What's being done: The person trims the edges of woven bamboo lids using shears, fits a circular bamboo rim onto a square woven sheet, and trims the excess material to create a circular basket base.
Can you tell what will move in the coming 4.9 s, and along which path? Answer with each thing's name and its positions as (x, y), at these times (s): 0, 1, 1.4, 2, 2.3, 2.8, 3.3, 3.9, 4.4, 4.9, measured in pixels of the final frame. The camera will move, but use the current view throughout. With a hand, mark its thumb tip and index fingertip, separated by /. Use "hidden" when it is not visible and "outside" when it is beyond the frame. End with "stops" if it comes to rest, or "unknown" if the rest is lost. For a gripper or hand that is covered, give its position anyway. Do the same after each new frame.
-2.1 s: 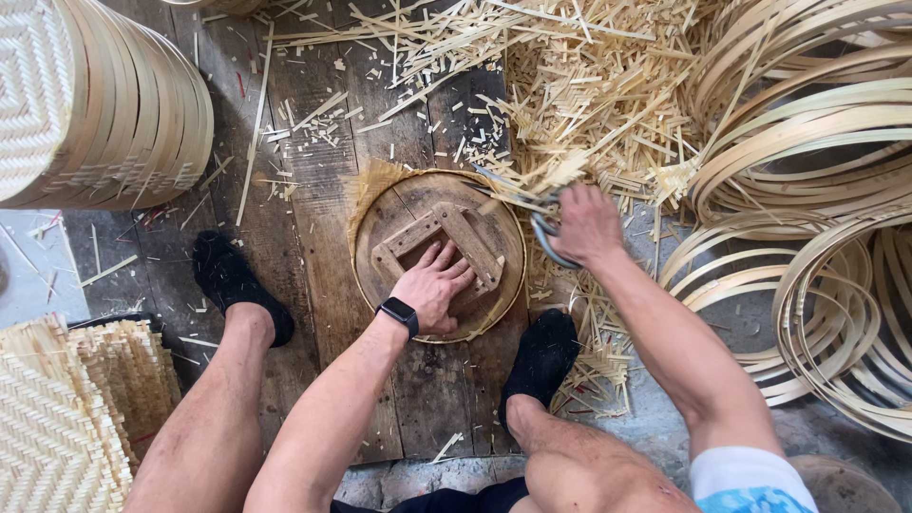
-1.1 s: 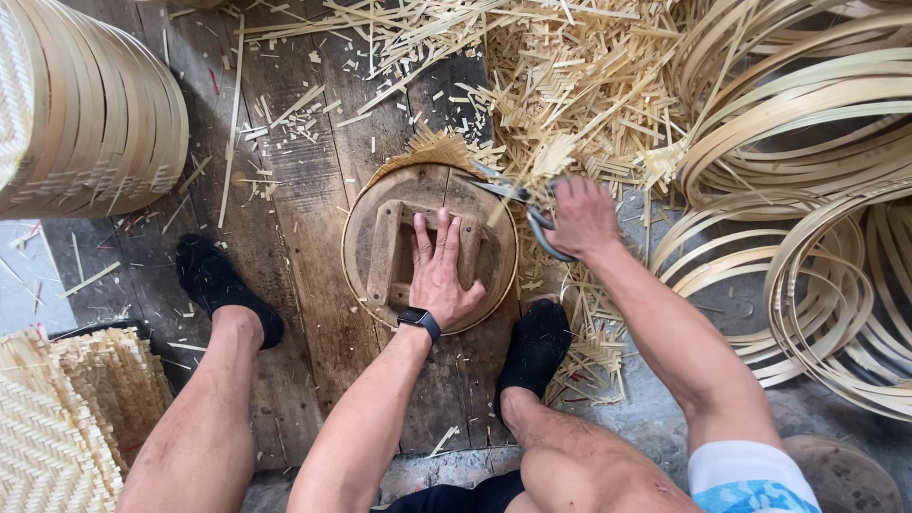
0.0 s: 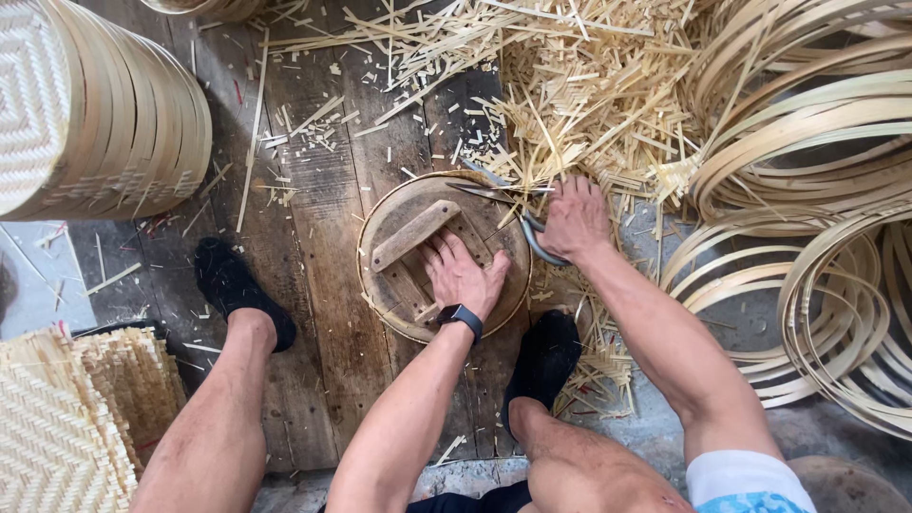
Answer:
metal shears: (522, 204) (617, 195) (606, 201) stops
round wooden mold: (443, 258) (447, 260) (452, 262) (446, 260) (444, 266) (441, 267) (451, 243) (440, 247) (552, 285) (470, 294)
round woven bamboo tray: (443, 258) (447, 261) (451, 263) (446, 260) (445, 266) (442, 266) (452, 242) (438, 245) (373, 240) (369, 236)
left hand: (505, 256)/(445, 232) (469, 240)/(441, 259) (498, 185)/(482, 182) (398, 189)/(389, 198) (381, 216)/(374, 216) (365, 283)/(366, 288) (426, 316)/(417, 321) (386, 284)/(379, 290) (299, 275)/(297, 252) (249, 224)/(254, 216)
right hand: (547, 220)/(564, 193) (609, 244)/(650, 206) (520, 255)/(530, 254) (521, 275)/(533, 270) (520, 278)/(529, 277) (509, 294)/(526, 271) (530, 277)/(533, 275) (427, 307)/(450, 251) (611, 246)/(560, 237) (529, 264)/(488, 267)

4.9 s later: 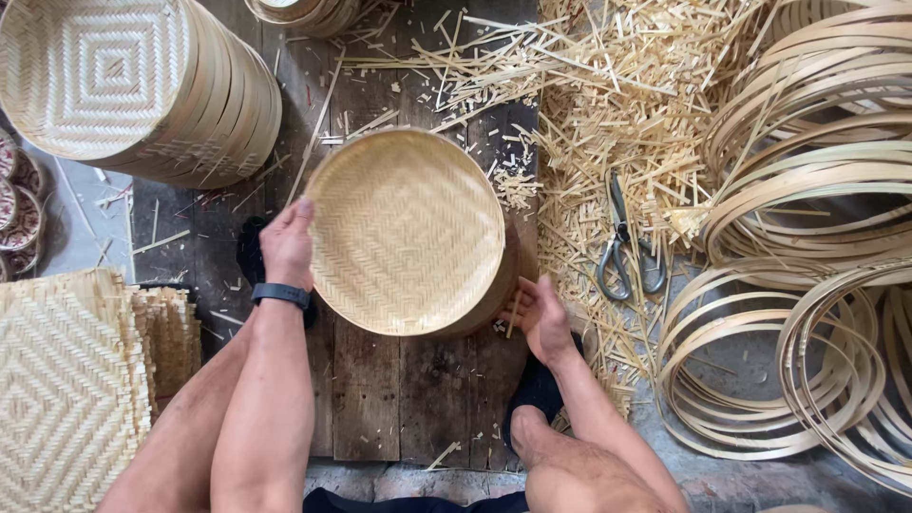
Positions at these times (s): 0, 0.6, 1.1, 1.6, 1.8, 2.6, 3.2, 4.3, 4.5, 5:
round wooden mold: (492, 292) (457, 267) (428, 246) (428, 246) (428, 246) (428, 246) (428, 246) (428, 246) hidden hidden
round woven bamboo tray: (405, 232) (428, 233) (122, 26) (50, 50) (50, 50) (92, 97) stops
square woven bamboo sheet: (54, 399) (54, 399) (54, 399) (54, 399) (54, 399) (54, 399) (67, 380) (346, 165) (464, 249) (476, 247)
left hand: (306, 200)/(309, 197) (500, 299)/(504, 266) (172, 126)/(192, 107) (137, 135)/(143, 103) (135, 135)/(142, 102) (134, 154)/(83, 94) (165, 369)/(114, 370) (330, 332)/(345, 298) (445, 357)/(458, 336) (399, 268)/(388, 266)
right hand: (548, 276)/(508, 277) (520, 335)/(526, 322) (525, 326)/(528, 320) (526, 321)/(530, 314) (526, 321)/(530, 314) (531, 319)/(535, 313) (537, 312)/(541, 308) (552, 288)/(545, 285) (552, 268)/(553, 269) (551, 259)/(558, 256)

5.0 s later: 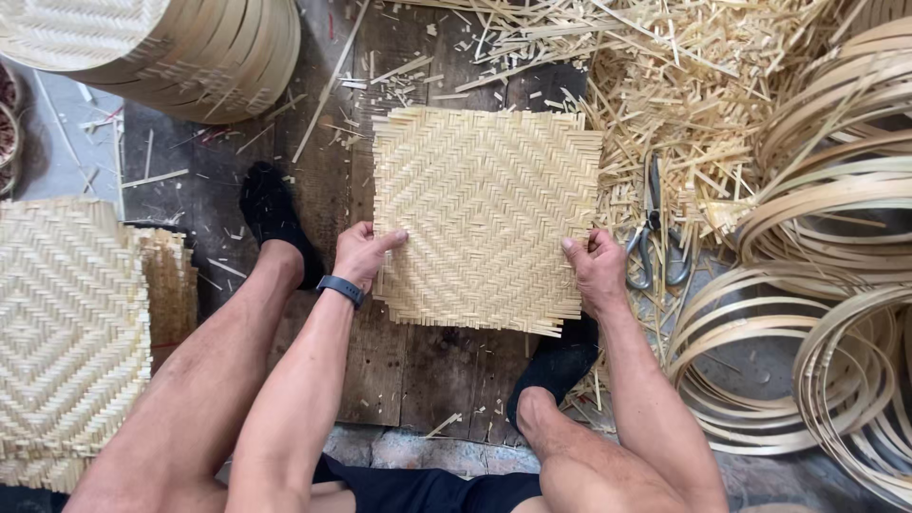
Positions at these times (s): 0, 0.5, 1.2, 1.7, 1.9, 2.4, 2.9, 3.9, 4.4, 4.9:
square woven bamboo sheet: (484, 219) (487, 215) (486, 217) (452, 212) (444, 202) (437, 198) (446, 205) (477, 226) stops
thin bamboo hoop: hidden hidden hidden hidden hidden outside outside (590, 309) (581, 274) (547, 312)
left hand: (403, 235)/(390, 231) (401, 228)/(386, 236) (401, 234)/(387, 225) (384, 232)/(370, 223) (377, 230)/(362, 219) (373, 225)/(349, 221) (384, 230)/(339, 213) (506, 212)/(513, 251) (458, 210)/(469, 245) (497, 197)/(485, 228)
right hand: (565, 239)/(572, 237) (479, 274)/(484, 231) (480, 277)/(484, 233) (532, 262)/(549, 228) (757, 285)/(811, 285) (840, 367)/(855, 369) outside (614, 213)/(629, 242) (722, 203)/(675, 217) (662, 251)/(631, 251)

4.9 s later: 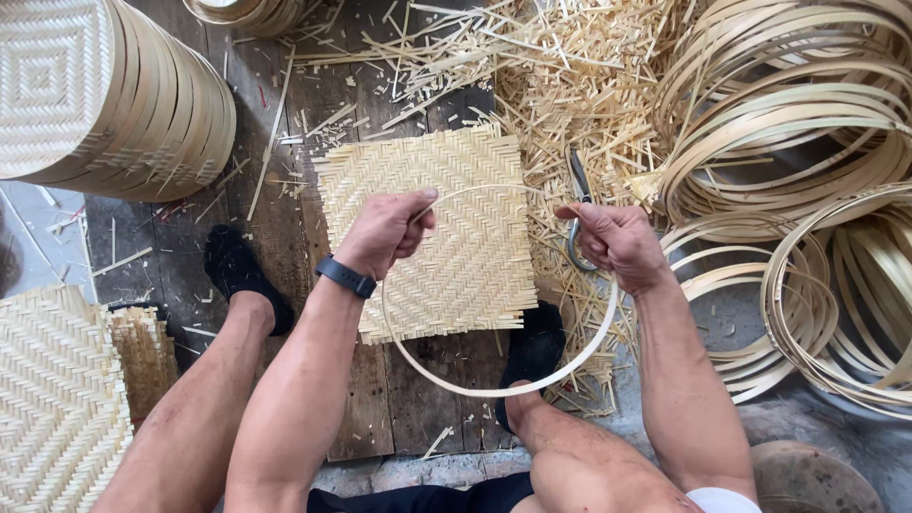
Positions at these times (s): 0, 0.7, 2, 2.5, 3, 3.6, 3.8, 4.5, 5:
thin bamboo hoop: (499, 289) (460, 165) (487, 266) (475, 310) (462, 315) (437, 222) (411, 187) (411, 182) (433, 221)
left hand: (429, 196)/(425, 225) (343, 211)/(359, 230) (380, 188)/(414, 171) (388, 176)/(439, 226) (370, 172)/(398, 244) (277, 172)/(305, 198) (252, 164)/(273, 203) (287, 217)/(304, 192) (356, 250)/(344, 243)
right hand: (583, 210)/(561, 219) (580, 214)/(554, 243) (541, 218)/(610, 151) (417, 248)/(416, 221) (391, 239)/(398, 222) (560, 124)/(532, 147) (553, 103)/(515, 122) (521, 183)/(525, 167) (517, 214)/(520, 194)

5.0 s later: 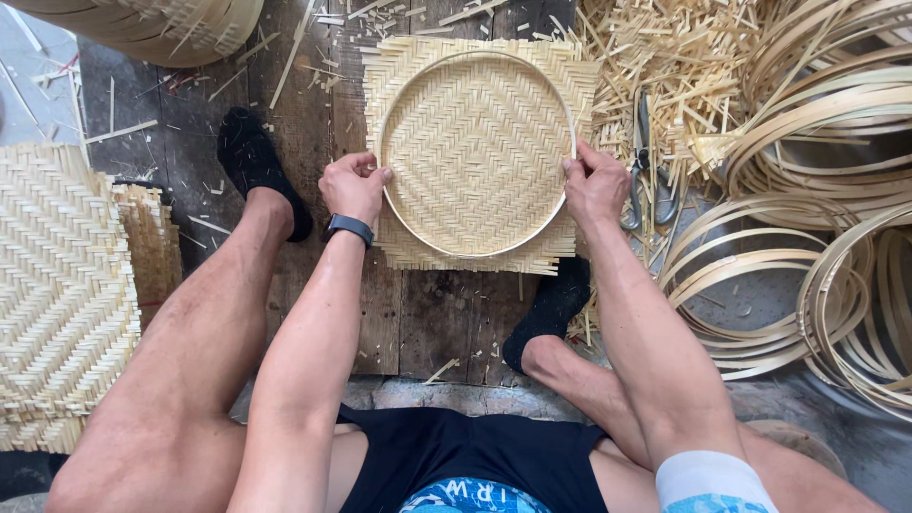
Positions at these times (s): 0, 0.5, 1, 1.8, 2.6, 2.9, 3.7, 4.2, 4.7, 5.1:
square woven bamboo sheet: (477, 154) (477, 154) (477, 154) (477, 154) (477, 121) (481, 126) (479, 134) (479, 148) (479, 149) (472, 157)
left hand: (385, 171)/(373, 161) (385, 169)/(374, 159) (385, 170)/(373, 163) (388, 175)/(378, 167) (468, 56)/(466, 55) (471, 57)/(465, 52) (481, 57)/(471, 74) (485, 55)/(477, 73) (481, 52)/(468, 78) (403, 93)/(393, 120)
right hand: (568, 163)/(576, 141) (566, 163)/(573, 152) (567, 165)/(576, 156) (565, 170)/(573, 158) (443, 248)/(444, 192) (430, 246)/(440, 192) (507, 78)/(505, 81) (542, 88)/(531, 131) (555, 69)/(547, 89) (438, 63)/(451, 79)

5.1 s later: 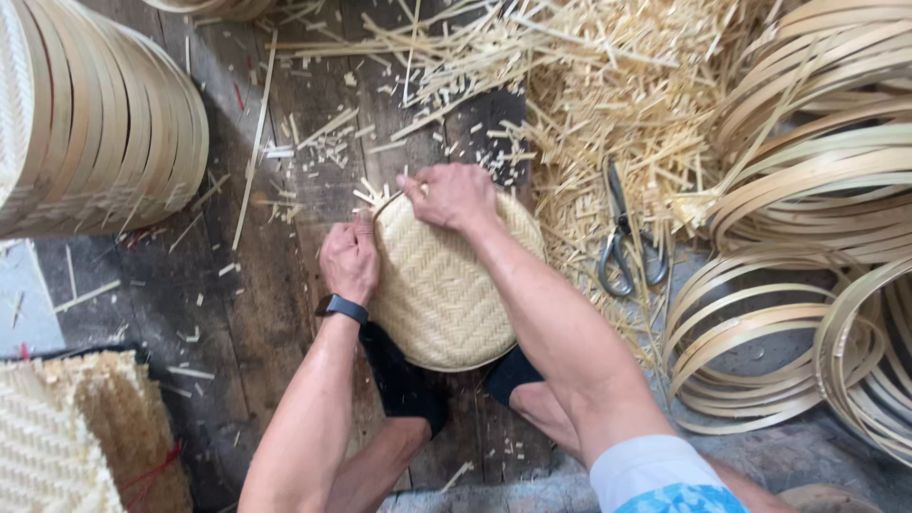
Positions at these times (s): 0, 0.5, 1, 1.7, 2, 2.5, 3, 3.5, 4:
metal shears: (623, 231) (623, 231) (623, 231) (623, 231) (623, 231) (623, 231) (623, 231) (610, 249) (583, 283)
round wooden mold: hidden hidden hidden hidden hidden hidden (474, 281) (452, 281) (449, 285)
square woven bamboo sheet: (452, 274) (455, 274) (457, 275) (441, 335) (441, 335) (451, 264) (472, 283) (451, 281) (449, 286)
thin bamboo hoop: (452, 276) (455, 276) (457, 277) (441, 338) (441, 338) (453, 268) (474, 283) (452, 281) (449, 286)
left hand: (366, 204)/(362, 227) (357, 219)/(373, 239) (355, 223)/(370, 242) (264, 298)/(269, 306) (320, 271)/(327, 283) (281, 269)/(325, 233) (415, 266)/(365, 249) (506, 292)/(461, 233) (502, 303)/(475, 243)
right hand: (398, 176)/(416, 177) (402, 181)/(422, 182) (421, 379)/(399, 347) (600, 288)/(623, 276) (564, 275)/(573, 267) (636, 229)/(581, 213) (593, 262)/(601, 253) (606, 294)/(611, 279) (573, 307)/(605, 280)

